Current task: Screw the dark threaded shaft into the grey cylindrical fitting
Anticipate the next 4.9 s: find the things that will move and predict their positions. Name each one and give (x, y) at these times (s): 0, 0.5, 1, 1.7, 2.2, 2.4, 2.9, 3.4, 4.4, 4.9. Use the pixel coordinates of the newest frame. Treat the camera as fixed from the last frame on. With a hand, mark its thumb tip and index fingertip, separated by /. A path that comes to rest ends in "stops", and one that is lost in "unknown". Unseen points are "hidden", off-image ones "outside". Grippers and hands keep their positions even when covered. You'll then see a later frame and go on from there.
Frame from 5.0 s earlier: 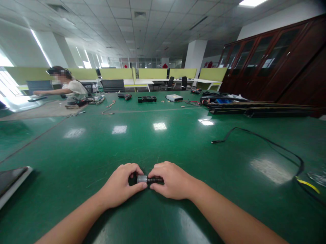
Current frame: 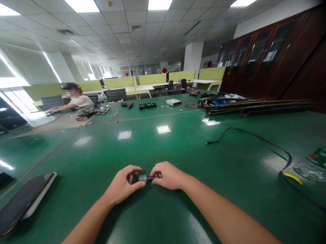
dark threaded shaft: (154, 178) (154, 179) (155, 179) (157, 179) (168, 174) (166, 175) (156, 178) (155, 178) (157, 179) (158, 178)
left hand: (144, 181)/(142, 171) (146, 183)/(143, 180) stops
right hand: (154, 183)/(151, 179) (153, 184)/(151, 180) (152, 183)/(150, 180) (155, 183)/(154, 180) (166, 179)/(164, 178) (166, 179)/(164, 177) (155, 184)/(149, 177) (152, 183)/(150, 181) (155, 185)/(155, 181) (157, 183)/(157, 181)

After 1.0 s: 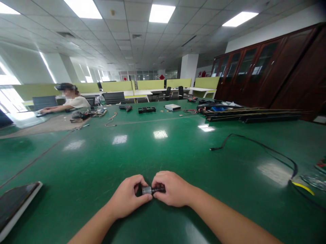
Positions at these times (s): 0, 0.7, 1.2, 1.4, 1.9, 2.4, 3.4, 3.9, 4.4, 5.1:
dark threaded shaft: (159, 190) (161, 189) (173, 183) (172, 185) (161, 188) (159, 188) (161, 189) (163, 189) (167, 187) (163, 189)
right hand: (156, 195)/(154, 191) (160, 195)/(158, 191) (171, 189)/(169, 188) (172, 189)/(169, 187) (159, 195)/(153, 187) (156, 194)/(154, 192) (160, 196)/(159, 192) (162, 195)/(161, 192) (166, 192)/(165, 190) (165, 192)/(160, 188)

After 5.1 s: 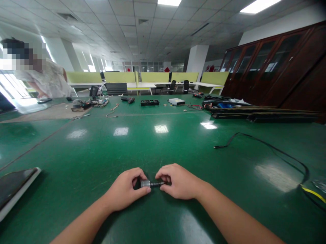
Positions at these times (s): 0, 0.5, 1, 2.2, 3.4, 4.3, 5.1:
dark threaded shaft: (162, 184) (158, 182) (159, 182) (159, 185) (173, 179) (160, 183) (158, 184)
right hand: (164, 187)/(159, 183) (156, 188)/(151, 182) (155, 188)/(153, 185) (158, 191)/(155, 187) (171, 184)/(170, 183) (161, 188)/(155, 184) (156, 190)/(152, 185)

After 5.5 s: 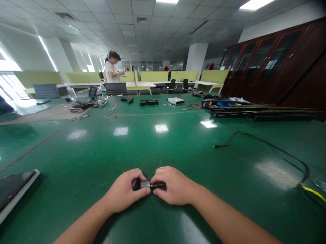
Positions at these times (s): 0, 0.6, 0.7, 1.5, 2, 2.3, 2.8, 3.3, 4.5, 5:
dark threaded shaft: (158, 186) (159, 186) (158, 186) (158, 187) (158, 187) (159, 187) (171, 182) (158, 185) stops
right hand: (155, 193)/(152, 187) (157, 194)/(153, 189) (157, 193)/(154, 189) (156, 194)/(154, 188) (157, 193)/(155, 189) (157, 193)/(156, 188) (170, 188)/(168, 186) (162, 191)/(155, 185) (157, 191)/(152, 188) (156, 193)/(154, 188)

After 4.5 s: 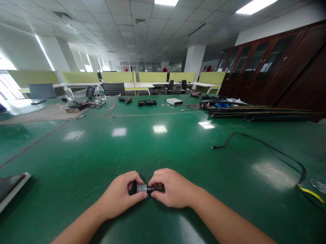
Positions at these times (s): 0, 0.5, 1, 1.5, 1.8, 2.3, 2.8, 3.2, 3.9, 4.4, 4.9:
dark threaded shaft: (155, 188) (156, 189) (156, 189) (157, 189) (156, 188) (157, 188) (170, 180) (156, 188) stops
right hand: (154, 195)/(149, 191) (153, 196)/(151, 191) (154, 196)/(151, 191) (154, 195)/(153, 191) (154, 196)/(153, 191) (156, 195)/(155, 191) (168, 186)/(167, 184) (157, 195)/(149, 187) (156, 193)/(151, 189) (155, 194)/(151, 190) (153, 196)/(149, 191)

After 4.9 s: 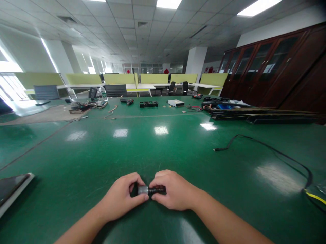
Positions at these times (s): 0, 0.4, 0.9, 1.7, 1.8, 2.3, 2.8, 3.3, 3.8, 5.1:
dark threaded shaft: (157, 191) (157, 191) (158, 191) (170, 186) (169, 186) (158, 188) (157, 190) (157, 190) (157, 190) (172, 182)
right hand: (154, 198)/(150, 192) (154, 199)/(152, 192) (157, 197)/(156, 193) (170, 191)/(167, 189) (168, 192)/(166, 190) (158, 195)/(156, 191) (159, 194)/(152, 190) (156, 195)/(151, 192) (154, 197)/(150, 192) (171, 188)/(168, 187)

